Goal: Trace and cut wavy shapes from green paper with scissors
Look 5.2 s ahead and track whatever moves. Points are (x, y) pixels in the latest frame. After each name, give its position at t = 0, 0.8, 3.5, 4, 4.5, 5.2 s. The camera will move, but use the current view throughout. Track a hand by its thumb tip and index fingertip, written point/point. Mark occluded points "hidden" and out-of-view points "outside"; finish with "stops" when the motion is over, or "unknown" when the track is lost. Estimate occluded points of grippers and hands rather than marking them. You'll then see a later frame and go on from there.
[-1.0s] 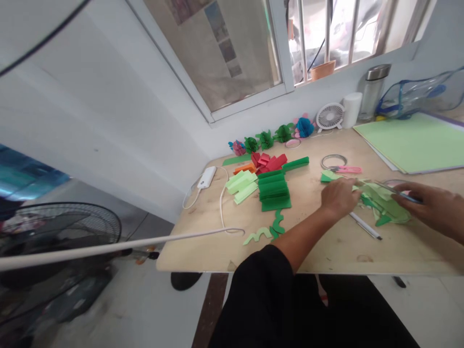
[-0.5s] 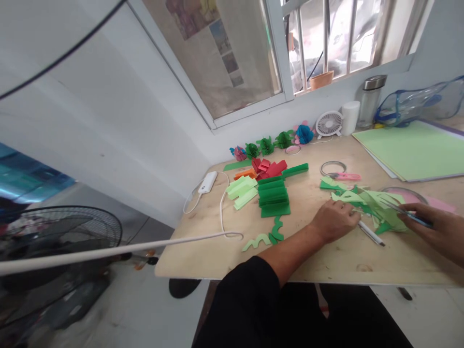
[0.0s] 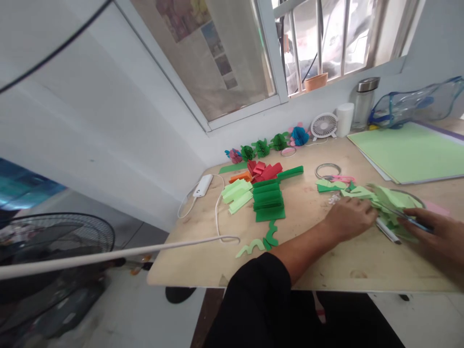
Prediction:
blue-handled thread snips: (412, 221) (422, 213) hidden (399, 201) (397, 195) (394, 199)
pile of green paper scraps: (377, 202) (390, 208) (385, 207) (378, 207) stops
white pen: (388, 232) (388, 232) (388, 232) (388, 232) (388, 232) (361, 206)
left hand: (371, 212)/(367, 214) (370, 195)/(365, 187) (353, 195)/(350, 197) (346, 193)/(349, 194) (358, 210)/(353, 213) (383, 225)/(384, 219)
right hand: (399, 220)/(401, 217) (406, 209)/(406, 209) unknown

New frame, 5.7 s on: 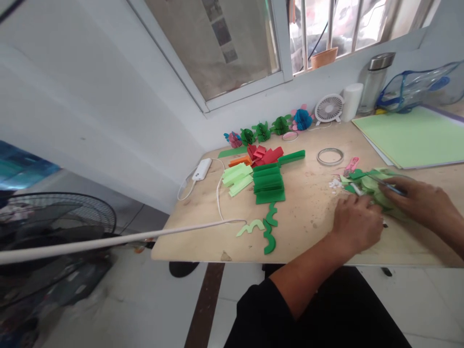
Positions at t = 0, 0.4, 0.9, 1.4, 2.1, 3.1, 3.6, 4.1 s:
blue-handled thread snips: (399, 190) (404, 196) (365, 236) (336, 239) (322, 237) (298, 224) (304, 219) (312, 217)
light green wavy paper template: (251, 227) (251, 227) (251, 227) (251, 227) (255, 226) (274, 227) (281, 219) (289, 215)
pile of green paper scraps: (371, 187) (378, 189) (359, 184) stops
white pen: (358, 191) (356, 194) (361, 201) stops
left hand: (380, 216)/(375, 214) (377, 220)/(375, 212) (318, 250)/(325, 244) (248, 245)/(251, 235) (256, 234)/(255, 224) (270, 233)/(271, 230) (264, 216)/(267, 212) (274, 216)/(268, 220)

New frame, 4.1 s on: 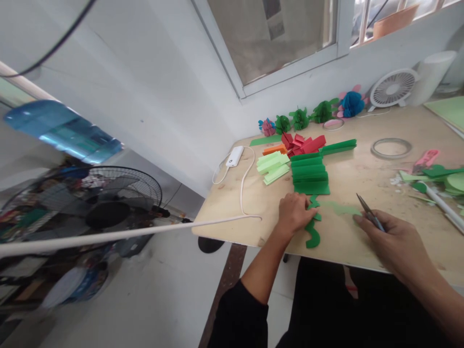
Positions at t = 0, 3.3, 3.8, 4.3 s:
blue-handled thread snips: (371, 215) outside (463, 214) (461, 210)
light green wavy paper template: (341, 209) (418, 201) (410, 196) (411, 191)
dark green wavy paper cutouts: (313, 222) (358, 182) (358, 182) (362, 177)
stack of dark green folded papers: (310, 174) (308, 165) (310, 157) (311, 162)
left hand: (316, 209)/(309, 211) (328, 194)/(333, 179) (332, 179)/(336, 162) (375, 206)/(373, 186)
right hand: (354, 215)/(356, 224) (430, 222)/(451, 240) (419, 213)/(436, 233) (420, 203)/(431, 224)

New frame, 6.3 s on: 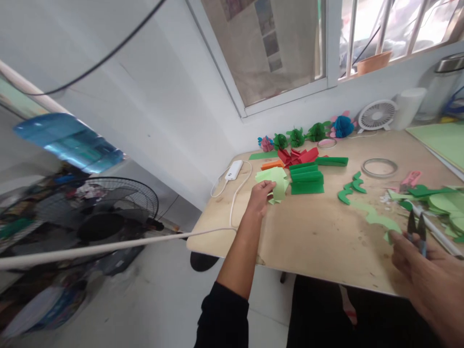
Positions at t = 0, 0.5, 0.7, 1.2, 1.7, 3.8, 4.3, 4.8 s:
blue-handled thread snips: (417, 232) (395, 232) (391, 237) (429, 233) hidden hidden (395, 244) (395, 245)
light green wavy paper template: (377, 217) (365, 226) (364, 231) (379, 220) (354, 231) (362, 245) (366, 248) (362, 245)
light green folded paper strip: (278, 189) (343, 227) (357, 237) (348, 238) (347, 242) (361, 238) (364, 241) (361, 238)
left hand: (275, 181)/(277, 181) (336, 237)/(332, 238) (342, 239)/(342, 241) (333, 238)/(333, 240) (353, 241)/(353, 231) (363, 232)/(361, 244) (362, 234)/(360, 249) (359, 234)/(362, 249)
right hand: (384, 229)/(396, 245) (370, 233)/(384, 250) (370, 239)/(378, 251) (393, 232)/(412, 249) unknown

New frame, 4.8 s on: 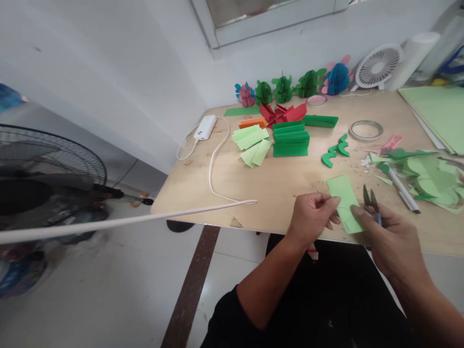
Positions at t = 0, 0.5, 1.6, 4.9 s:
left hand: (343, 199)/(342, 211) (345, 201)/(338, 214) (347, 205)/(338, 215) (338, 193)/(336, 203)

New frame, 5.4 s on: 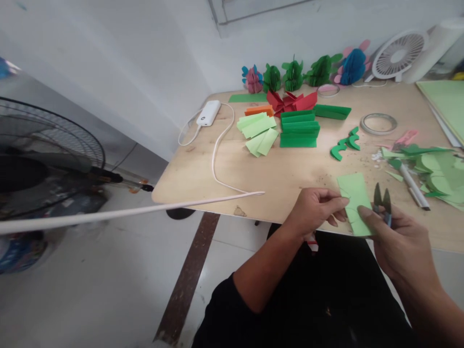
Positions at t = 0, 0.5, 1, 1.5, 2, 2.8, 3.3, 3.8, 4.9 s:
blue-handled thread snips: (382, 206) (383, 205) (388, 204) (397, 205) (396, 206) (393, 207) (390, 208) (389, 211) (386, 211)
light green wavy paper template: (354, 208) (352, 203) (354, 194) (354, 189) (353, 187) (353, 188) (352, 189) stops
light green folded paper strip: (357, 202) (355, 196) (356, 188) (354, 182) (354, 181) (354, 182) (353, 183) stops
left hand: (362, 199)/(349, 209) (359, 193)/(347, 205) (350, 185)/(346, 195) (348, 180)/(345, 191) (349, 181)/(347, 193) (351, 181)/(348, 194) (351, 181)/(346, 196) stops
right hand: (356, 209)/(361, 210) (360, 207)/(361, 210) (360, 208)/(375, 225) (366, 206)/(372, 206) (360, 205)/(380, 188) (359, 209)/(374, 190) (357, 208)/(369, 192) (358, 210)/(368, 194) (356, 210)/(364, 194)

